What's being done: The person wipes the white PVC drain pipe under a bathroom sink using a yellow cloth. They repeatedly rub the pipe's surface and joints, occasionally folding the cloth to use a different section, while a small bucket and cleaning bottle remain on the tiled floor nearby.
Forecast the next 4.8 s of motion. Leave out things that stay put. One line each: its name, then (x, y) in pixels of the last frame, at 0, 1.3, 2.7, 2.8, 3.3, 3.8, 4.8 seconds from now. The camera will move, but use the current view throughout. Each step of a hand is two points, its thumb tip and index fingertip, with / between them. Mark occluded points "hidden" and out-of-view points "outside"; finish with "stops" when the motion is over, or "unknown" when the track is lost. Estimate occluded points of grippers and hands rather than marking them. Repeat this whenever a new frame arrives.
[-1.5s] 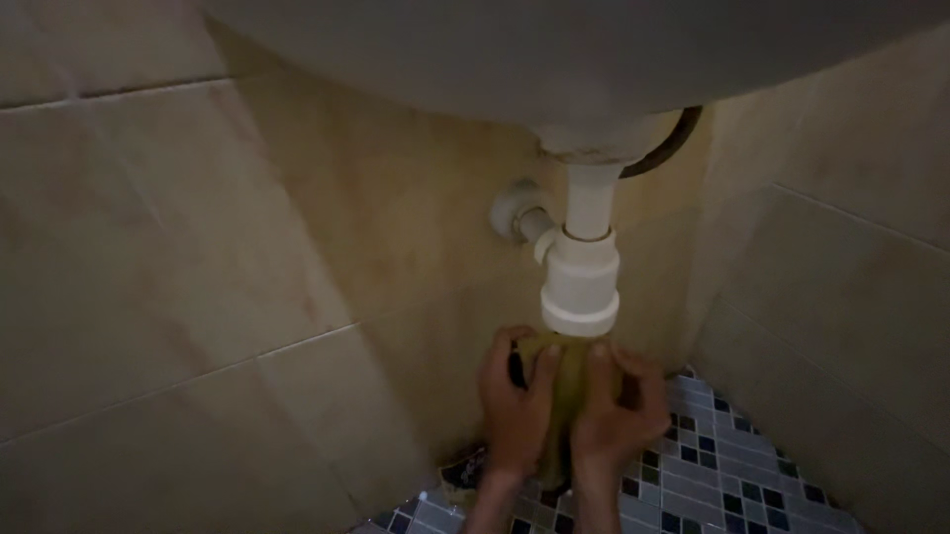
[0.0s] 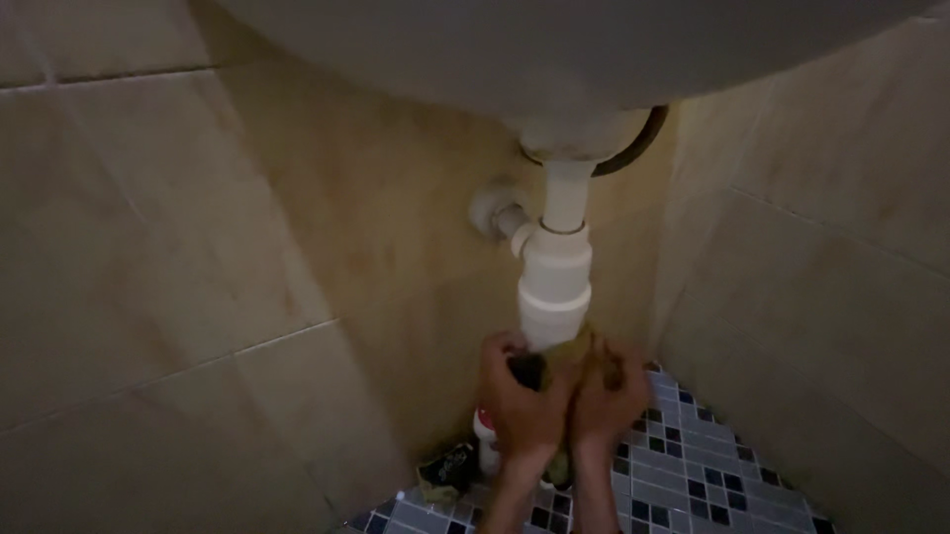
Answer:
yellow cloth with dark backing: (561, 368) (532, 363) (601, 397) (593, 377) (577, 315) (582, 331) (565, 419)
left hand: (571, 358)/(525, 341) (528, 364)/(492, 337) (615, 345)/(589, 303) (597, 318)/(573, 268) (551, 320)/(527, 291) (572, 342)/(533, 291) (538, 388)/(582, 339)
right hand: (599, 344)/(600, 342) (553, 336)/(600, 299) (650, 391)/(648, 355) (653, 360)/(655, 329) (615, 287)/(654, 252) (611, 302)/(607, 275) (563, 383)/(590, 330)

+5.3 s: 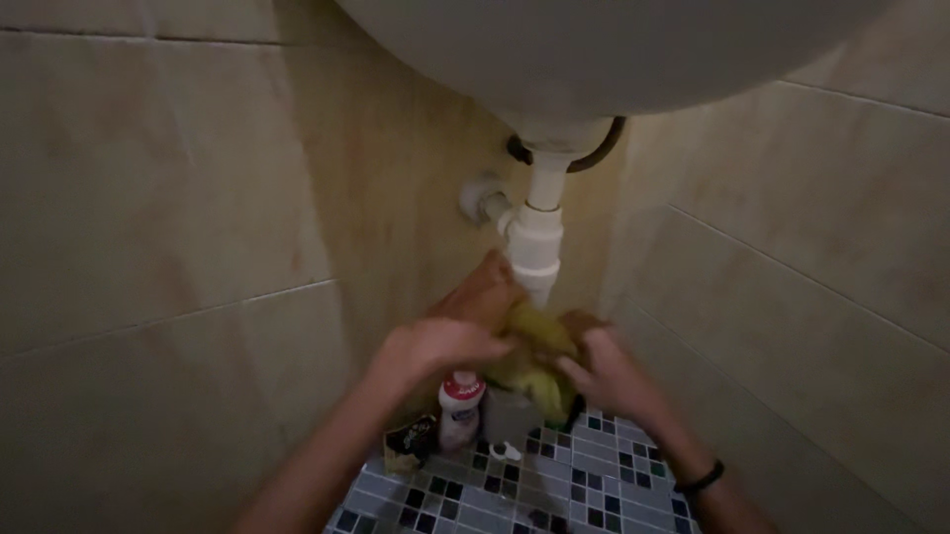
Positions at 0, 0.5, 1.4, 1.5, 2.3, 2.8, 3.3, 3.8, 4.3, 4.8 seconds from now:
yellow cloth with dark backing: (537, 359) (538, 331) (521, 314) (519, 320) (533, 287) (537, 296) (527, 323) (528, 293) (520, 314) (521, 328)
left hand: (515, 339)/(526, 300) (520, 293)/(523, 275) (505, 296)/(491, 277) (504, 299)/(491, 281) (517, 266)/(511, 243) (522, 289)/(512, 263) (512, 311)/(500, 289) (498, 265)/(490, 250) (494, 295)/(493, 273) (498, 305)/(496, 289)
right hand: (548, 361)/(541, 345) (562, 299)/(570, 284) (558, 280)/(566, 307) (552, 289)/(556, 306) (563, 253)/(582, 259) (577, 265)/(565, 271) (566, 289)/(550, 311) (566, 260)/(577, 263) (558, 292)/(554, 295) (553, 297)/(553, 302)

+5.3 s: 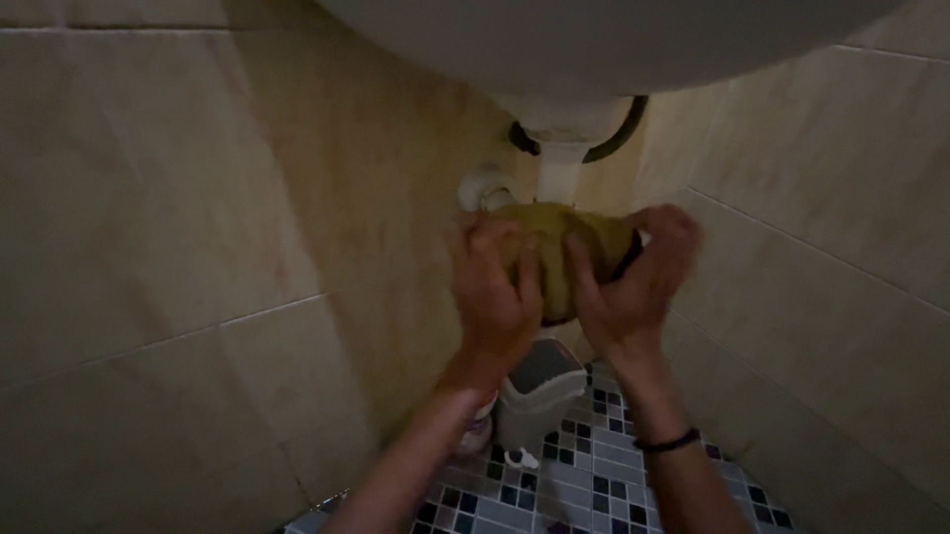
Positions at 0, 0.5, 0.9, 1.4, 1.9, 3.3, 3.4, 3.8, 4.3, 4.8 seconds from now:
yellow cloth with dark backing: (558, 255) (551, 264) (549, 327) (601, 318) (557, 328) (573, 315) (572, 317) (559, 293) (564, 304) (557, 298)
left hand: (527, 246)/(509, 227) (516, 278)/(508, 266) (534, 342)/(528, 330) (585, 340)/(594, 300) (566, 292)/(541, 285) (551, 300)/(513, 277) (551, 300)/(507, 278) (539, 297)/(506, 279) (544, 321)/(510, 284) (540, 322)/(513, 279)
right hand: (576, 236)/(627, 219) (539, 293)/(587, 248) (543, 340)/(561, 308) (585, 342)/(621, 287) (558, 319)/(595, 267) (580, 267)/(580, 248) (571, 287)/(580, 261) (539, 296)/(535, 277) (549, 311)/(541, 283) (543, 308)/(531, 279)

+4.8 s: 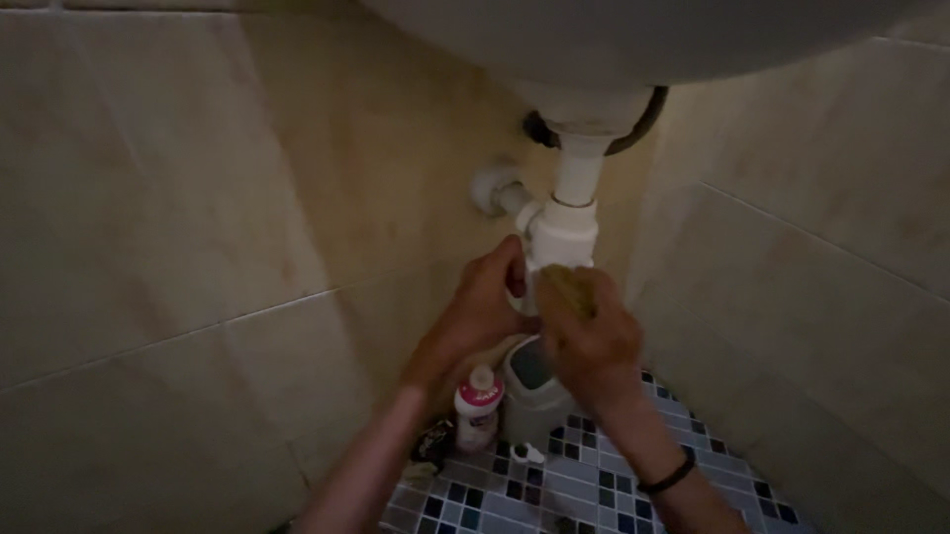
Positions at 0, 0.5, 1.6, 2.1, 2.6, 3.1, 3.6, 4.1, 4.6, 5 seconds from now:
yellow cloth with dark backing: (567, 297) (558, 305) (581, 334) (592, 273) (579, 289) (643, 255) (592, 289) (580, 292) (581, 310) (583, 317)
left hand: (548, 321)/(521, 277) (543, 325)/(517, 277) (548, 332)/(517, 282) (549, 328)/(515, 281) (551, 316)/(516, 278) (549, 306)/(531, 279) (551, 303)/(528, 279) (549, 308)/(530, 287) (552, 305)/(529, 284) (553, 296)/(534, 277)
right hand: (553, 306)/(541, 277) (541, 319)/(534, 295) (602, 276)/(610, 269) (584, 253)/(602, 220) (558, 299)/(559, 265) (644, 232)/(684, 204) (600, 234)/(607, 217) (561, 295)/(561, 268) (589, 271)/(602, 259) (595, 287)/(605, 271)

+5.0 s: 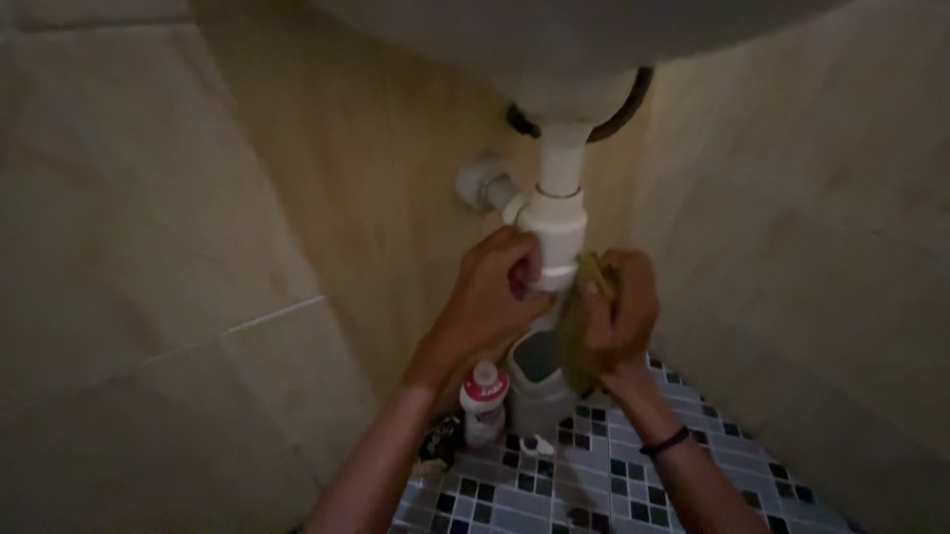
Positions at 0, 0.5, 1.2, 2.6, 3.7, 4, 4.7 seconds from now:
yellow cloth with dark backing: (585, 314) (587, 291) (546, 297) (579, 337) (576, 324) (574, 318) (559, 366)
left hand: (551, 295)/(529, 276) (555, 294)/(527, 272) (548, 293)/(539, 259) (534, 298)/(511, 263) (539, 282)/(522, 264) stops
right hand: (595, 283)/(605, 265) (604, 269)/(612, 255) (531, 284)/(549, 279) (577, 310)/(582, 307) (599, 252)/(594, 259) (559, 287)/(571, 288) (587, 272)/(573, 270)

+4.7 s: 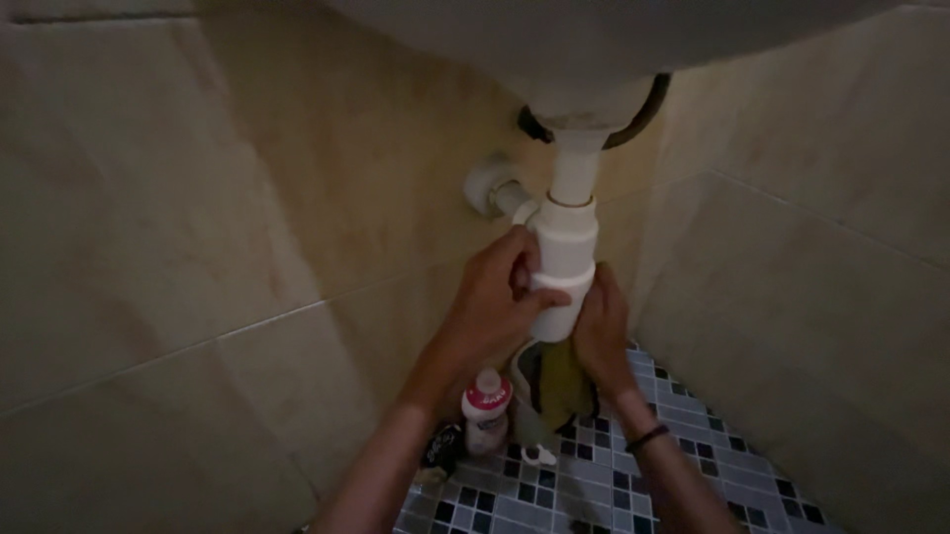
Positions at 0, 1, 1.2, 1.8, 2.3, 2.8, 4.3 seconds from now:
yellow cloth with dark backing: (566, 374) (571, 305) (568, 316) (603, 333) (604, 356) (514, 270) (470, 385)
left hand: (568, 299)/(526, 276) (547, 310)/(528, 273) (544, 304)/(529, 275) (608, 292)/(574, 257) (661, 317)/(625, 240) (545, 266)/(514, 202) (516, 362)/(512, 340)
right hand: (596, 278)/(581, 276) (537, 263)/(553, 271) (540, 285)/(552, 287) (673, 250)/(642, 237) (732, 243)/(671, 228) (631, 236)/(626, 211) (590, 250)/(556, 235)

